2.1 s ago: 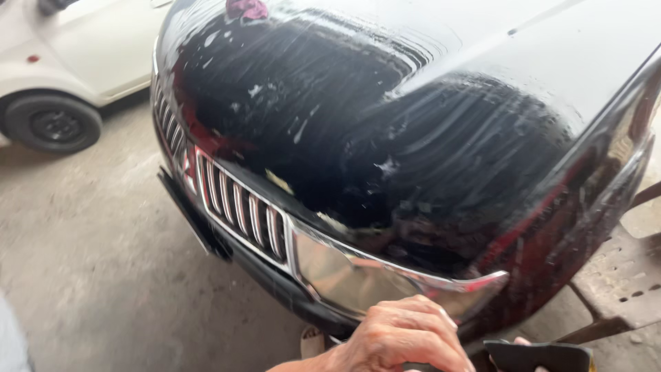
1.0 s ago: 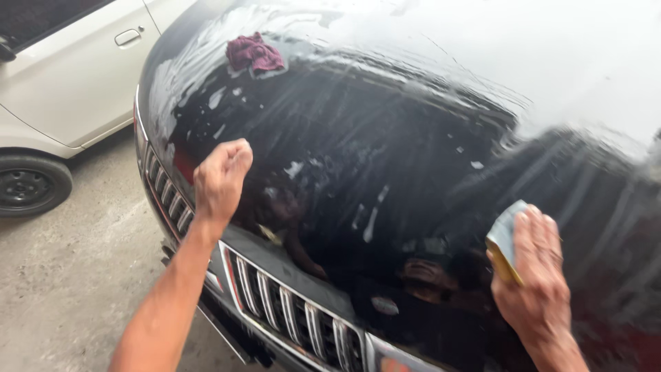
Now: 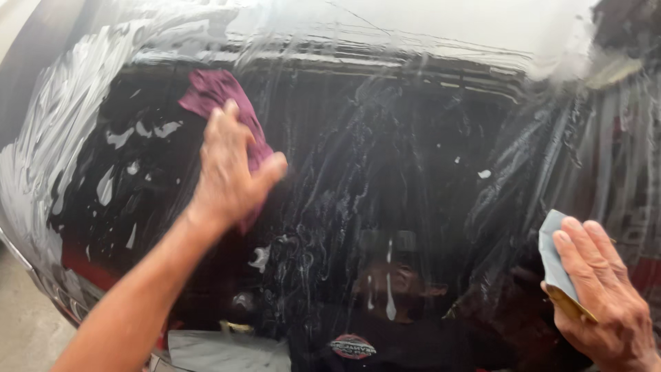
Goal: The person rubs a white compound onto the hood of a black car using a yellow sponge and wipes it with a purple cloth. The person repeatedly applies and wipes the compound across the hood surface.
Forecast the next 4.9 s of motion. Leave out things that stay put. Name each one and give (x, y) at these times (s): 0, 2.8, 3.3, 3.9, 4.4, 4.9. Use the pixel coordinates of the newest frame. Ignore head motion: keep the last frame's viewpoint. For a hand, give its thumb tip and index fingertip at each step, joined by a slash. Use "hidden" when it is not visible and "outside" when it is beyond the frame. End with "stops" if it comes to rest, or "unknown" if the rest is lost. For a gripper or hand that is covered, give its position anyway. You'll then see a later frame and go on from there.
purple cloth: (229, 119) (72, 212) (99, 220) (99, 188) (79, 184) (76, 197)
yellow sponge pad with gray sandpaper: (563, 263) (366, 283) (346, 285) (262, 287) (198, 288) (136, 270)
left hand: (277, 165)/(250, 134) (124, 203)/(105, 177) (174, 246)/(143, 206) (134, 213)/(118, 171) (108, 227)/(91, 186) (97, 227)/(83, 184)
right hand: (548, 273)/(552, 247) (349, 281)/(358, 260) (339, 291)/(349, 262) (287, 271)/(302, 251) (183, 288)/(215, 267) (124, 273)/(148, 248)

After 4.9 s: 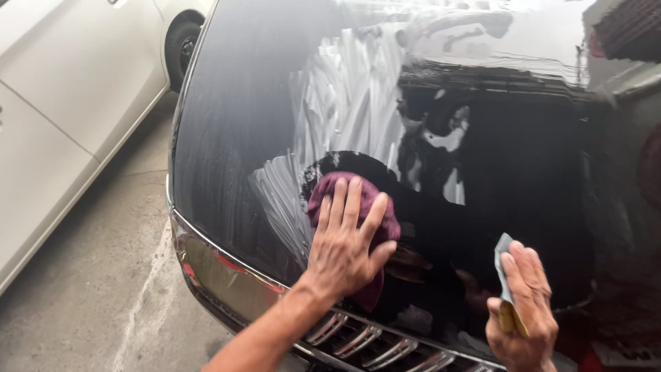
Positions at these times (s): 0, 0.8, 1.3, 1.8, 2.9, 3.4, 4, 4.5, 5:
purple cloth: (351, 212) (364, 66) (368, 251) (336, 236) (387, 160) stops
yellow sponge pad with gray sandpaper: (510, 284) (529, 259) (529, 274) (537, 265) (308, 256) (313, 252) (297, 256) (288, 232) (284, 186)
left hand: (392, 244)/(382, 193) (397, 62)/(383, 31) (399, 299)/(396, 267) (371, 263)/(358, 232) (211, 163)/(209, 139) (207, 166)/(207, 143) (212, 163)/(211, 141) (218, 165)/(218, 142) (220, 165)/(220, 142)
right hand: (492, 290)/(506, 258) (523, 275)/(531, 247) (524, 281)/(532, 261) (534, 277)/(538, 258) (297, 266)/(314, 236) (296, 258)/(320, 226) (289, 257)/(304, 226) (279, 239)/(287, 205) (274, 193)/(280, 159)

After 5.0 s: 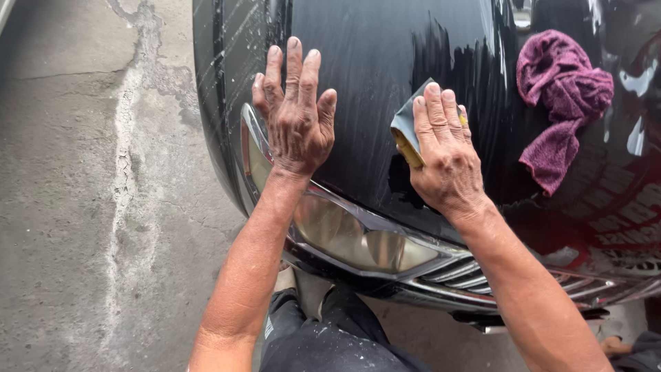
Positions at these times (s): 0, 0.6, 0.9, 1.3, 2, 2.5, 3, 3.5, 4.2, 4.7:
yellow sponge pad with gray sandpaper: (423, 124) (420, 53) (424, 71) (420, 79) (449, 50) (464, 91) (455, 166) (461, 171) (455, 62) (447, 18)
left hand: (330, 91)/(314, 53) (331, 90)/(316, 54) (334, 90)/(318, 54) (335, 89)/(319, 53) (333, 92)/(317, 59) (332, 96)/(316, 62) (322, 101)/(309, 65) (323, 98)/(304, 67) (329, 92)/(308, 60) (331, 92)/(312, 60)
right hand: (402, 132)/(420, 88) (399, 62)/(422, 21) (406, 75)/(432, 30) (399, 81)/(424, 34) (428, 62)/(461, 18) (445, 108)/(475, 65) (440, 181)/(468, 148) (451, 187)/(480, 151) (441, 69)/(469, 27) (424, 31)/outside

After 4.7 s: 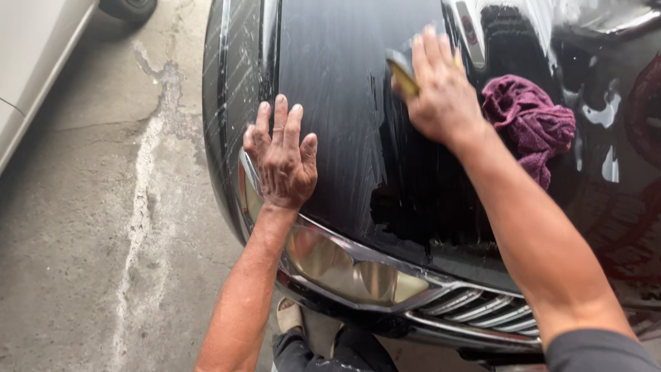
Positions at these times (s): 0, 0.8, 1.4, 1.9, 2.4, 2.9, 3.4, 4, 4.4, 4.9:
yellow sponge pad with gray sandpaper: (413, 68) (404, 79) (405, 24) (401, 4) outside outside (389, 20) (391, 36) (406, 69) (416, 111)
left hand: (311, 135)/(296, 108) (319, 136)/(304, 108) (322, 136)/(307, 108) (324, 139)/(309, 111) (325, 140)/(310, 113) (325, 140)/(311, 112) (325, 142)/(313, 113) stops
right hand: (394, 80)/(419, 35) (392, 82)/(400, 47) (389, 29)/outside (388, 18)/outside (382, 8)/outside (385, 9)/outside (381, 24)/outside (382, 40)/(385, 3) (398, 82)/(401, 47) (402, 131)/(419, 78)

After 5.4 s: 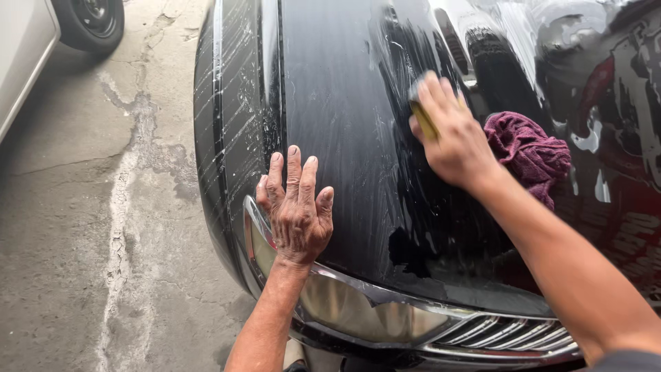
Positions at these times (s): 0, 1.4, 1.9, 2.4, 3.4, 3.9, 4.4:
yellow sponge pad with gray sandpaper: (430, 106) (447, 172) (456, 264) (513, 284) (584, 303) (617, 302) (629, 303)
left hand: (328, 188)/(312, 159) (323, 187)/(304, 160) (312, 181)/(293, 156) (507, 203)/(486, 158) (529, 204)/(535, 154) (526, 201)/(531, 153) (540, 209)/(541, 158)
right hand: (419, 122)/(426, 87) (431, 184)/(452, 145) (440, 274)/(467, 243) (487, 282)/(540, 275) (586, 295)/(622, 303) (609, 293)/(633, 303) (609, 297)/(632, 309)

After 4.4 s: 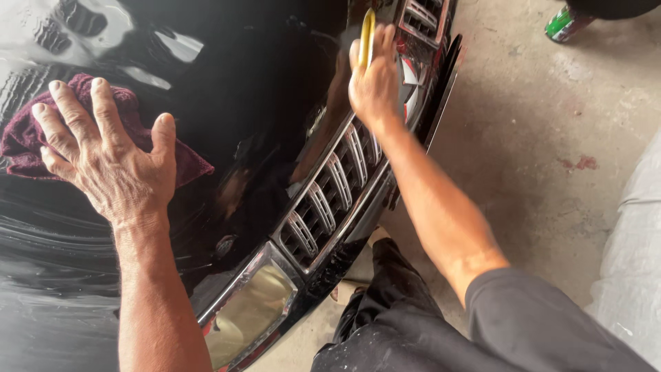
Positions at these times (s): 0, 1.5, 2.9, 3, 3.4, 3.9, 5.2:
yellow sponge pad with gray sandpaper: (369, 39) (351, 72) (337, 81) (306, 140) (284, 131) (310, 114) (226, 17)
left hand: (169, 119)/(98, 87) (169, 117)/(101, 86) (171, 116)/(100, 81) (172, 114)/(97, 75) (168, 109)/(98, 75) (163, 116)/(94, 80) (147, 122)/(83, 85)
right hand: (351, 59)/(381, 36) (340, 77)/(362, 41) (330, 84)/(348, 50) (298, 144)/(306, 104) (274, 144)/(268, 105) (297, 117)/(299, 74) (242, 30)/outside

